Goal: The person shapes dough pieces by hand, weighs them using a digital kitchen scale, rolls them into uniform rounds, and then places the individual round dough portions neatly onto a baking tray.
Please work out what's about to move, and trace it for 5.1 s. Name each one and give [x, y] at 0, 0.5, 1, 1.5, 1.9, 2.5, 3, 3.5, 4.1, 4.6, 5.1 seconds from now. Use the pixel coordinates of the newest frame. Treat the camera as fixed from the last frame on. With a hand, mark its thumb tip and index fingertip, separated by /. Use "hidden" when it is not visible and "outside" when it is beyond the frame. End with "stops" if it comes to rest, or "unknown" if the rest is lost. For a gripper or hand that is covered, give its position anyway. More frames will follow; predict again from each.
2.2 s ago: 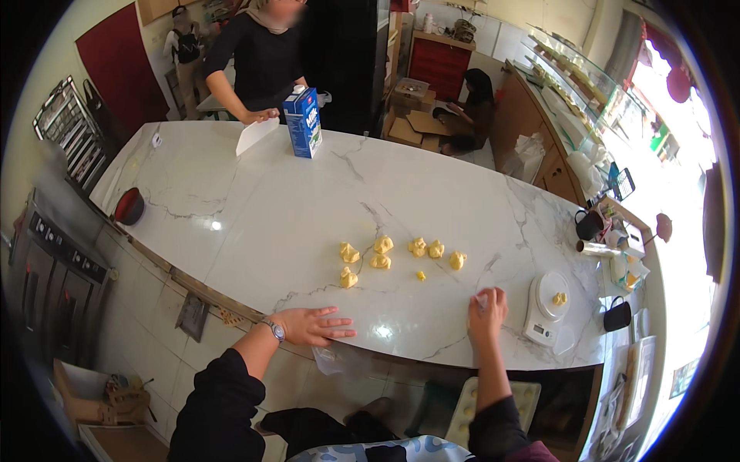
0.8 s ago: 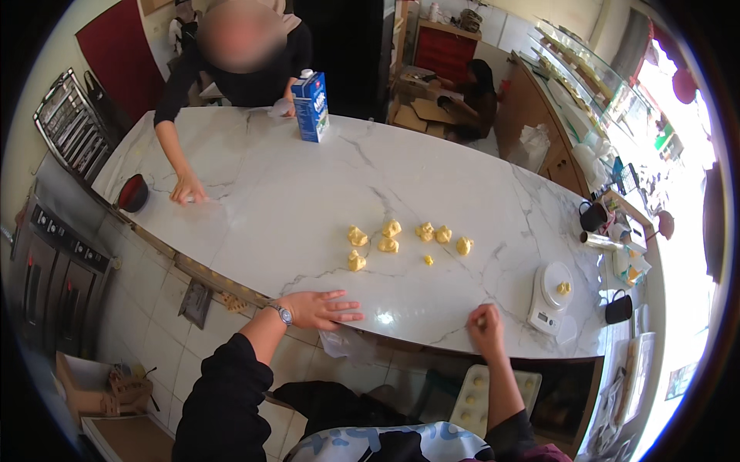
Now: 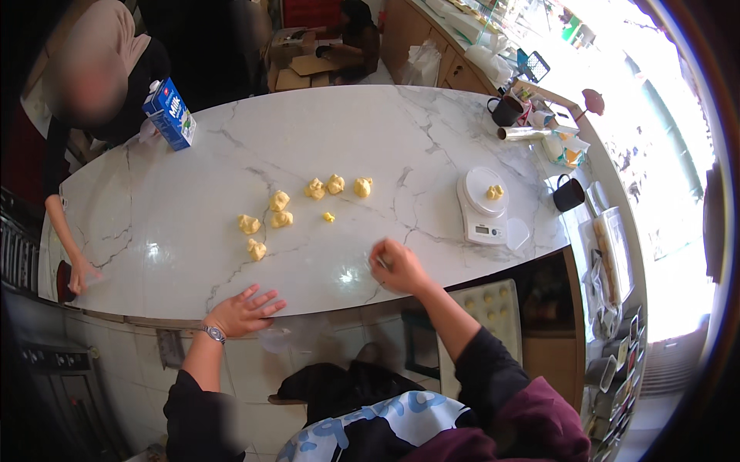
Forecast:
yellow dough piece: [383, 261] [401, 252] [462, 352] [509, 332] [515, 329] stops
yellow dough piece: [363, 186] [363, 186] [363, 186] [363, 186] [363, 186] [410, 255] [388, 221] [373, 264] [394, 247] [416, 237] [396, 221]
left hand: [266, 321]/[276, 313] [261, 323]/[266, 321] [212, 325]/[221, 302] [202, 300]/[209, 290] [243, 318]/[250, 319] [263, 320]/[271, 319] [274, 316]/[281, 314] [265, 320]/[271, 319] [266, 318]/[273, 315] stops
right hand: [378, 266]/[377, 258] [398, 260]/[412, 235] [460, 353]/[454, 349] [502, 338]/[512, 333] [408, 276]/[407, 267] [405, 251]/[412, 247] [383, 218]/[386, 217] [366, 262]/[375, 262] [398, 262]/[401, 229] [410, 235]/[413, 229] [391, 223]/[393, 219]

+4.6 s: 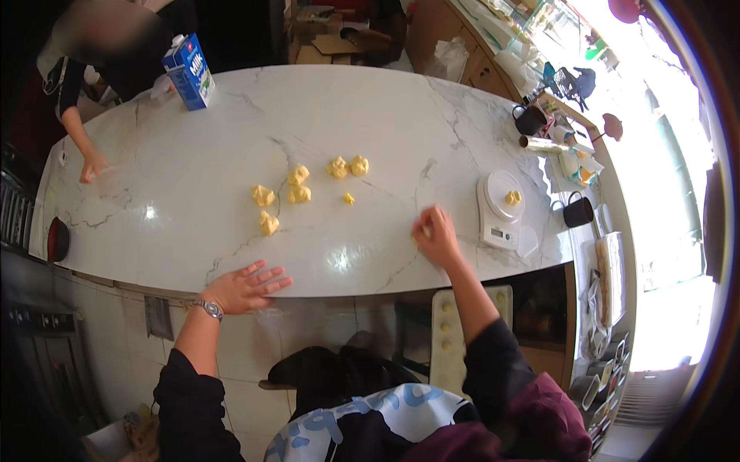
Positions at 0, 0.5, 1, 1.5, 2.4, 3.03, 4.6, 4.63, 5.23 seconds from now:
yellow dough piece: [425, 230] [407, 211] [396, 229] [384, 247] [401, 248] [430, 368] hidden hidden hidden
yellow dough piece: [358, 166] [358, 166] [358, 166] [358, 166] [358, 166] [358, 166] [394, 252] [394, 251] [387, 264]
left hand: [268, 302]/[275, 300] [266, 297]/[274, 295] [266, 296]/[273, 296] [260, 299]/[267, 295] [261, 299]/[268, 296] [229, 286]/[235, 289] [264, 301]/[272, 295] stops
right hand: [418, 227]/[422, 221] [401, 213]/[404, 209] [386, 266]/[389, 231] [377, 249]/[378, 242] [394, 259]/[411, 230] [428, 364]/[431, 362] [390, 249]/[402, 236] [389, 237]/[401, 227] [377, 257]/[383, 253]

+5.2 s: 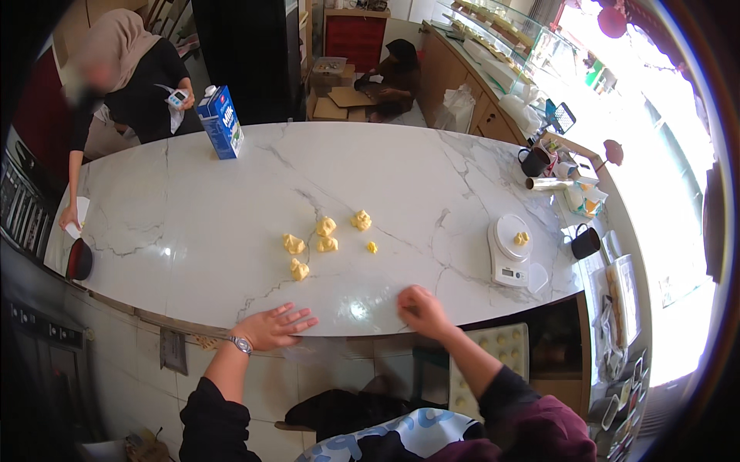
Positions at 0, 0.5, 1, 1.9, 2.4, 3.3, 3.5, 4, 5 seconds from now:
yellow dough piece: [410, 307] [433, 269] [404, 265] [412, 273] [421, 287] [477, 403] [490, 396] stops
yellow dough piece: [361, 219] [361, 219] [361, 219] [361, 219] [361, 219] [361, 219] [361, 219] [361, 219] [412, 264]
left hand: [294, 339]/[302, 334] [294, 338]/[301, 336] [296, 337]/[304, 335] [295, 337]/[303, 334] [290, 338]/[296, 335] [248, 318]/[255, 321] [252, 324]/[259, 327] [282, 334]/[292, 336] [304, 333]/[304, 334]
right hand: [402, 301]/[407, 297] [422, 271]/[428, 268] [404, 269]/[408, 264] [405, 277]/[411, 267] [412, 291]/[419, 273] [472, 402]/[482, 402] [490, 394]/[498, 393] [363, 231]/[360, 217] [417, 265]/[422, 263]

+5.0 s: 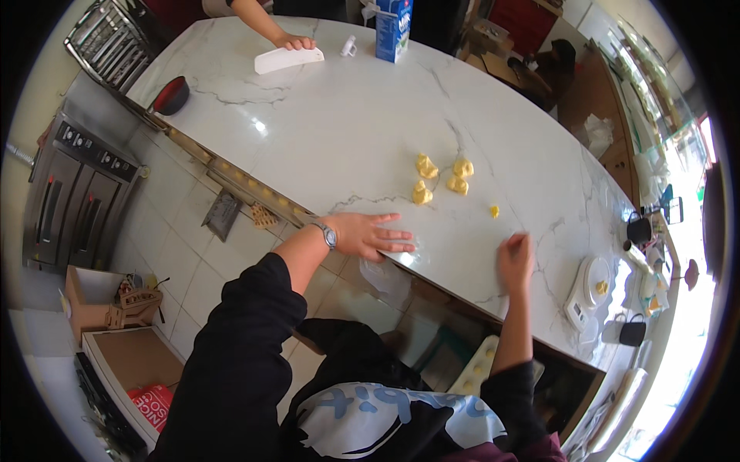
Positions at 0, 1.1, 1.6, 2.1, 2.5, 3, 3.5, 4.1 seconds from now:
yellow dough piece: [511, 247] [523, 248] [491, 271] [430, 361] [493, 401] [533, 288] [528, 274] [522, 259]
left hand: [379, 257]/[379, 258] [369, 256]/[379, 259] [358, 255]/[365, 254] [341, 232]/[344, 237] [326, 214]/[331, 221] [344, 236]/[349, 242] [355, 250]/[362, 254] [357, 252]/[363, 255]
right hand: [511, 250]/[517, 251] [514, 251]/[518, 251] [482, 267]/[492, 258] [429, 359]/[433, 346] [488, 399]/[493, 399] [518, 289]/[548, 274] [512, 292]/[532, 271] [517, 266]/[520, 263]

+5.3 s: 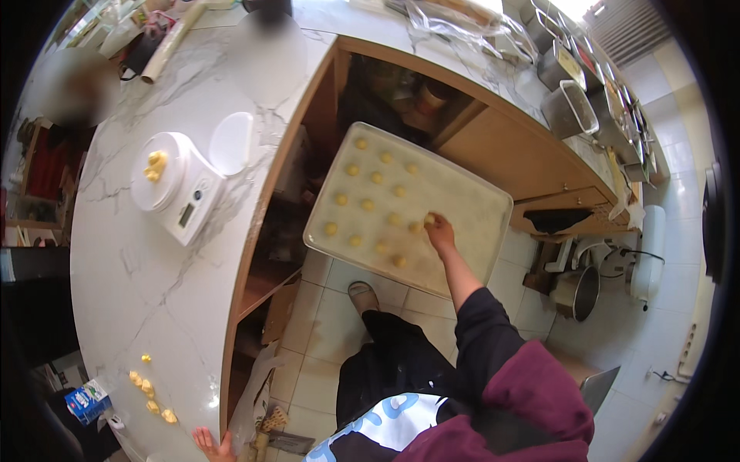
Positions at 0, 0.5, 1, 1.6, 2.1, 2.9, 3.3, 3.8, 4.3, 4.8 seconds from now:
yellow dough piece: [430, 218] [421, 200] stops
yellow dough piece: [135, 378] [135, 378] [135, 378] [186, 354] [176, 311] [162, 307] [155, 308] [175, 342] [151, 344] [192, 395]
left hand: [231, 440]/[212, 427] [228, 439]/[226, 433] [237, 427]/[239, 421] [241, 421]/[239, 417] [242, 419]/[237, 415] [240, 418]/[236, 415] [240, 419]/[236, 416] [238, 420]/[233, 416] [239, 421]/[234, 417] [238, 427]/[236, 424]
right hand: [422, 223]/[424, 217] [419, 207]/[423, 195] [156, 368]/[149, 366] [185, 336]/[166, 328] [174, 293]/[168, 291] [181, 294]/[176, 293] [177, 293]/[172, 292] [179, 307]/[155, 287] [174, 314]/[165, 310] [248, 357]/[225, 340]

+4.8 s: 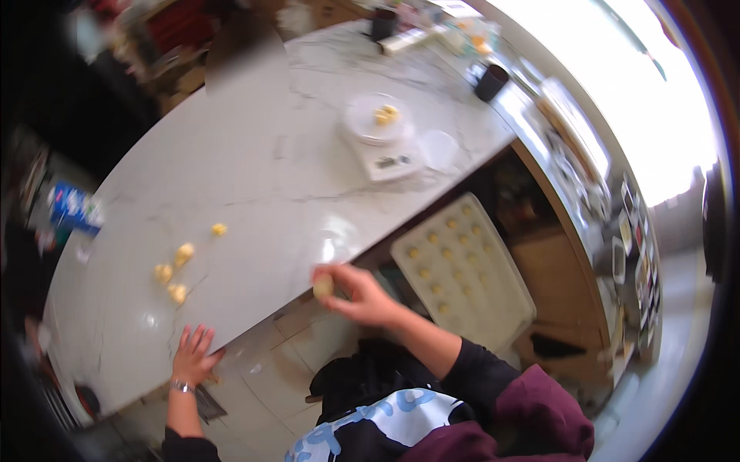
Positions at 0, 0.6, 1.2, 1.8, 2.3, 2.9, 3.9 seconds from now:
yellow dough piece: [324, 285] [498, 275] [503, 254] stops
yellow dough piece: [184, 254] [184, 254] [184, 254] [272, 233] [311, 233] [271, 226] [289, 236]
left hand: [217, 353]/[219, 349] [172, 363]/[169, 345] [215, 357]/[219, 353] [229, 352]/[234, 349] [229, 348]/[232, 345] stops
right hand: [327, 298]/[318, 272] [492, 276]/[501, 277] [343, 317]/[338, 312] [263, 240]/[260, 228] [300, 232]/[307, 226] [277, 227]/[277, 220] [297, 245]/[284, 209]

